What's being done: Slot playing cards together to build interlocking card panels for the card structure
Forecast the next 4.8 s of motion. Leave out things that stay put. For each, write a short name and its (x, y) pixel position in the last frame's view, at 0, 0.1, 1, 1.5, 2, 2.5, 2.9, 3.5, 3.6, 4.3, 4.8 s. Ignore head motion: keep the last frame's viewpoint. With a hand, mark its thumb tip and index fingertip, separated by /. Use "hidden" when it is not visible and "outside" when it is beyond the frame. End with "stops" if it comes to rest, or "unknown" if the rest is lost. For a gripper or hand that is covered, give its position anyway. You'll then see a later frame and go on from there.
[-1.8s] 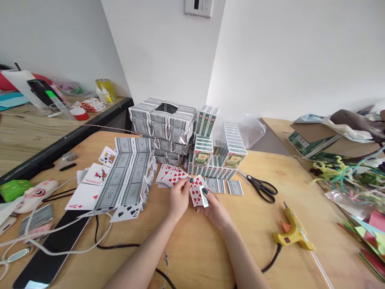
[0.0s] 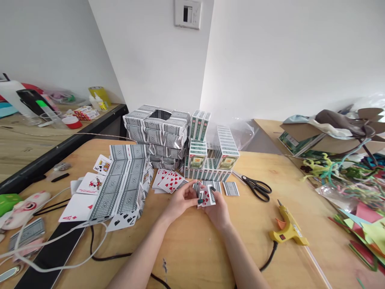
right hand: (212, 190)/(202, 187) (211, 190)/(201, 187) (207, 193)/(206, 183) (207, 192)/(202, 186) (206, 192)/(199, 189) (203, 193)/(200, 188) (203, 195)/(204, 183) (200, 198)/(205, 180) (203, 195)/(208, 179) (206, 192)/(201, 189) (205, 192)/(199, 192)

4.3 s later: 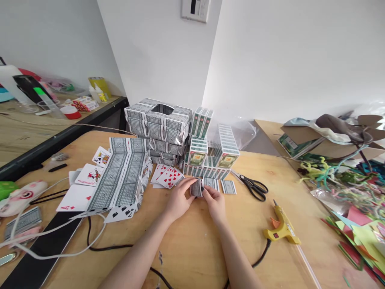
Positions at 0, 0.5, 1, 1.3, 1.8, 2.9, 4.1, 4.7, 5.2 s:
left hand: (192, 196)/(198, 179) (193, 195)/(198, 180) (193, 196)/(198, 181) (193, 197)/(198, 182) (193, 197)/(199, 182) (197, 198)/(202, 183) (180, 183)/(179, 172) (176, 182)/(175, 172) (170, 178)/(173, 174)
right hand: (204, 189)/(200, 186) (203, 189)/(198, 189) (204, 188)/(202, 198) (204, 189)/(202, 199) (204, 189)/(201, 198) (202, 191)/(200, 193) (200, 193)/(196, 188) (200, 193)/(196, 190) (200, 193)/(196, 191)

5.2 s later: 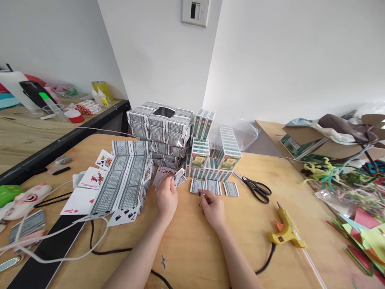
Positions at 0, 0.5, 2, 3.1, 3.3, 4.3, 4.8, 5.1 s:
hearts playing card: (179, 176) (196, 192) (200, 191) (198, 191) stops
hearts playing card: (180, 178) (195, 196) (190, 187) (207, 190) (207, 191) (190, 191) stops
left hand: (172, 181)/(175, 176) (191, 187)/(186, 195) (189, 189)/(192, 179) (191, 187)/(189, 196) (191, 186)/(188, 196) (189, 189)/(191, 186) stops
right hand: (202, 195)/(198, 194) (206, 190)/(207, 196) (208, 190)/(207, 187) (204, 193)/(208, 190) (204, 192)/(207, 190) (203, 193)/(205, 191) stops

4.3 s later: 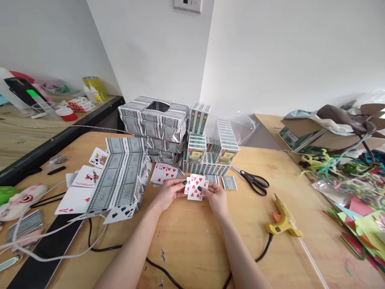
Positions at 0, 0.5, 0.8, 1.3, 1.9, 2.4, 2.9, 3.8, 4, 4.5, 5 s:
hearts playing card: (188, 186) (188, 187) (187, 187) (205, 187) (205, 188) (203, 188) (205, 187) (208, 185) stops
left hand: (186, 185)/(189, 182) (187, 187)/(190, 184) (187, 187)/(190, 183) (194, 187)/(194, 186) (193, 185)/(192, 188) (190, 184)/(187, 191) (192, 184)/(186, 195) (198, 190)/(196, 198) (197, 189)/(195, 197) (198, 193)/(196, 198) (198, 192)/(194, 204)

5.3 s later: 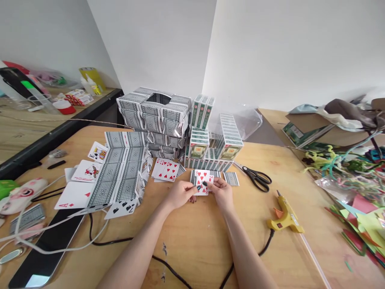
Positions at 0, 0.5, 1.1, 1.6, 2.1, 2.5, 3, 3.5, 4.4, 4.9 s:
left hand: (199, 188)/(195, 198) (195, 183)/(191, 191) (194, 184)/(188, 193) (196, 185)/(193, 195) (197, 186)/(202, 184) (196, 185)/(201, 182) (197, 185)/(201, 184) (198, 188)/(204, 183) (197, 186)/(201, 185) (196, 184)/(194, 194)

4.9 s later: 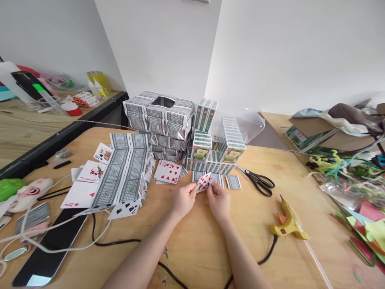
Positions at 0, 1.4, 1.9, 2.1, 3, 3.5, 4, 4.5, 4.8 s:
hearts playing card: (204, 182) (203, 180) (206, 182) (204, 181) (199, 180) (201, 183) (201, 181) (194, 196) (194, 196)
hearts playing card: hidden hidden hidden hidden (208, 179) (207, 181) (207, 180) (187, 184) (191, 183)
left hand: (198, 187)/(196, 196) (197, 185)/(194, 195) (200, 188)/(197, 198) (198, 187)/(195, 196) (199, 184)/(199, 188) (198, 187)/(195, 194) (200, 187)/(200, 185) (198, 186)/(194, 187) (199, 185)/(196, 184)
right hand: (210, 187)/(206, 186) (209, 187)/(207, 188) (209, 187)/(208, 193) (209, 187)/(207, 191) (212, 182)/(204, 183) (209, 184)/(203, 184) (206, 186)/(200, 187) (196, 193)/(191, 198) (199, 192)/(198, 201)

